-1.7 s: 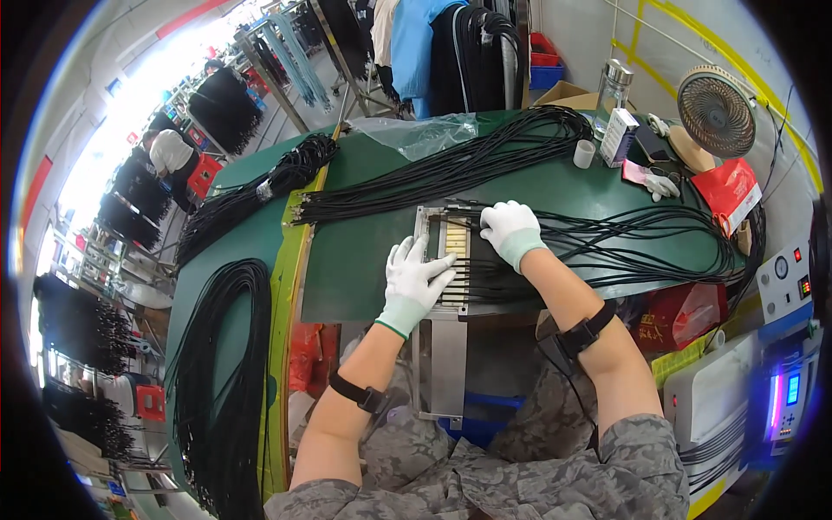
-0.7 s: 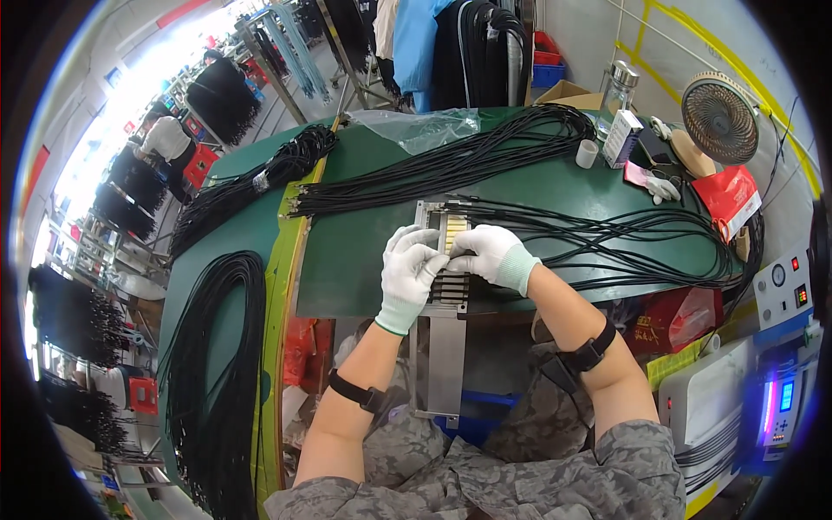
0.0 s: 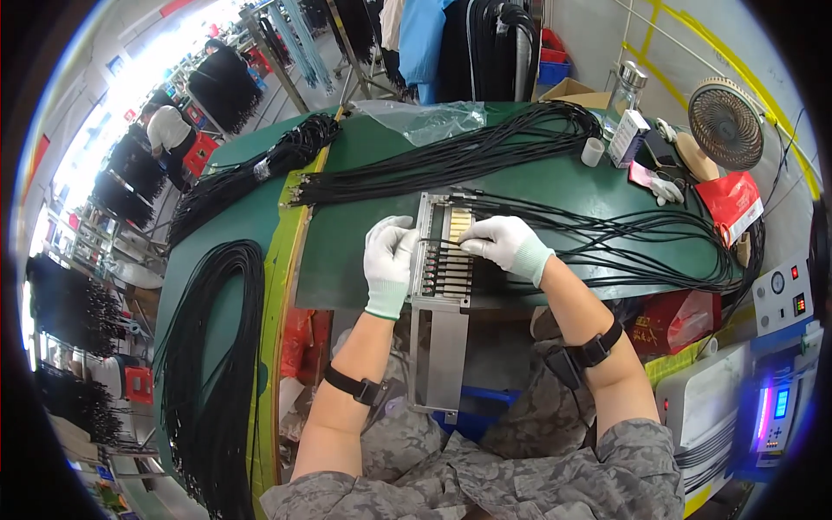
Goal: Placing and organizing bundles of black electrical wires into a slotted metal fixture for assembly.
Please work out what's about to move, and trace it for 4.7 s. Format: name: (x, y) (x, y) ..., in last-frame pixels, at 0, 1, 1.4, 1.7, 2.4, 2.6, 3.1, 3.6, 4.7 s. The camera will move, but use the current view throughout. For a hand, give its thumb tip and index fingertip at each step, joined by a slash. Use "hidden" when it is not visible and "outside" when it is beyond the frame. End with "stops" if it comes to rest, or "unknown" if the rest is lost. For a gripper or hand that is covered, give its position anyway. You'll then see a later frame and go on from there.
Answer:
left hand: (414, 233)/(411, 242) (407, 234)/(406, 232) (429, 240)/(428, 230) (434, 243)/(434, 227) (457, 260)/(457, 239) (455, 259)/(457, 238) (431, 233)/(426, 231) (436, 236)/(430, 237) (418, 230)/(417, 221)
right hand: (468, 246)/(470, 238) (475, 233)/(475, 228) (472, 237)/(473, 233) (469, 234)/(471, 232) (489, 217)/(493, 209) (491, 222)/(495, 217) (470, 237)/(472, 227) (449, 243)/(451, 236) (476, 231)/(480, 228)

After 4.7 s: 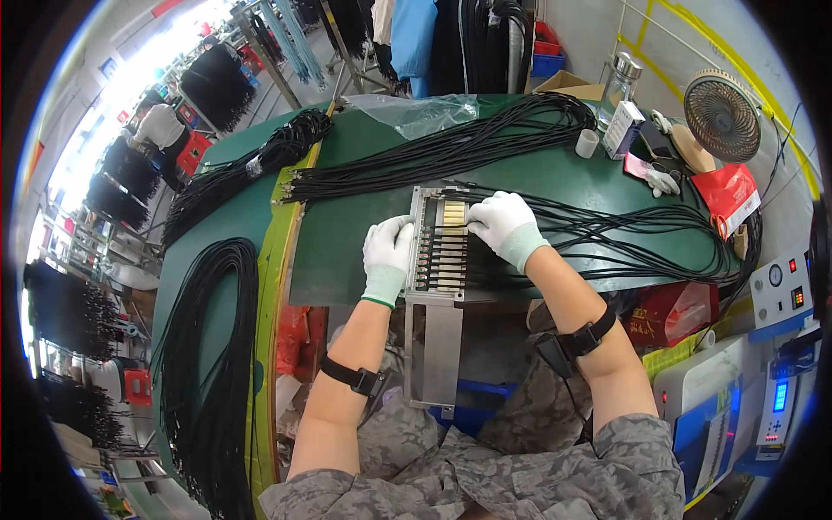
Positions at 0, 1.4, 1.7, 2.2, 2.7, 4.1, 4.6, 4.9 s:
left hand: (412, 228)/(411, 219) (441, 254)/(436, 239) (413, 229)/(413, 232) (427, 233)/(420, 239) (419, 228)/(414, 236) (453, 253)/(450, 233) (434, 230)/(426, 225) (417, 224)/(411, 231)
right hand: (470, 228)/(474, 225) (487, 201)/(489, 198) (480, 222)/(478, 217) (443, 248)/(442, 238) (443, 246)/(445, 240) (477, 208)/(483, 201) (482, 206)/(487, 205) (476, 219)/(479, 212)

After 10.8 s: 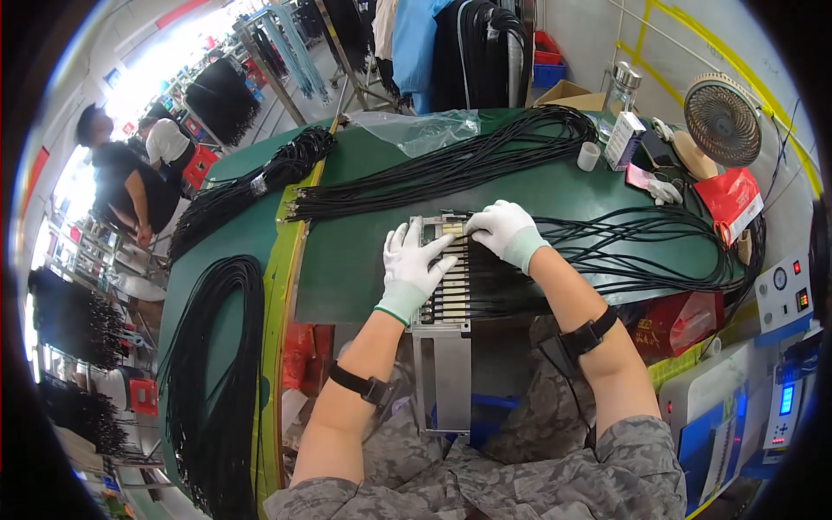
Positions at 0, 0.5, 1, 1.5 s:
left hand: (451, 260)/(448, 235) (451, 257)/(450, 239) (421, 230)/(417, 234) (432, 237)/(429, 236)
right hand: (475, 235)/(473, 232) (482, 221)/(484, 215) (468, 230)/(471, 224) (451, 240)/(454, 234)

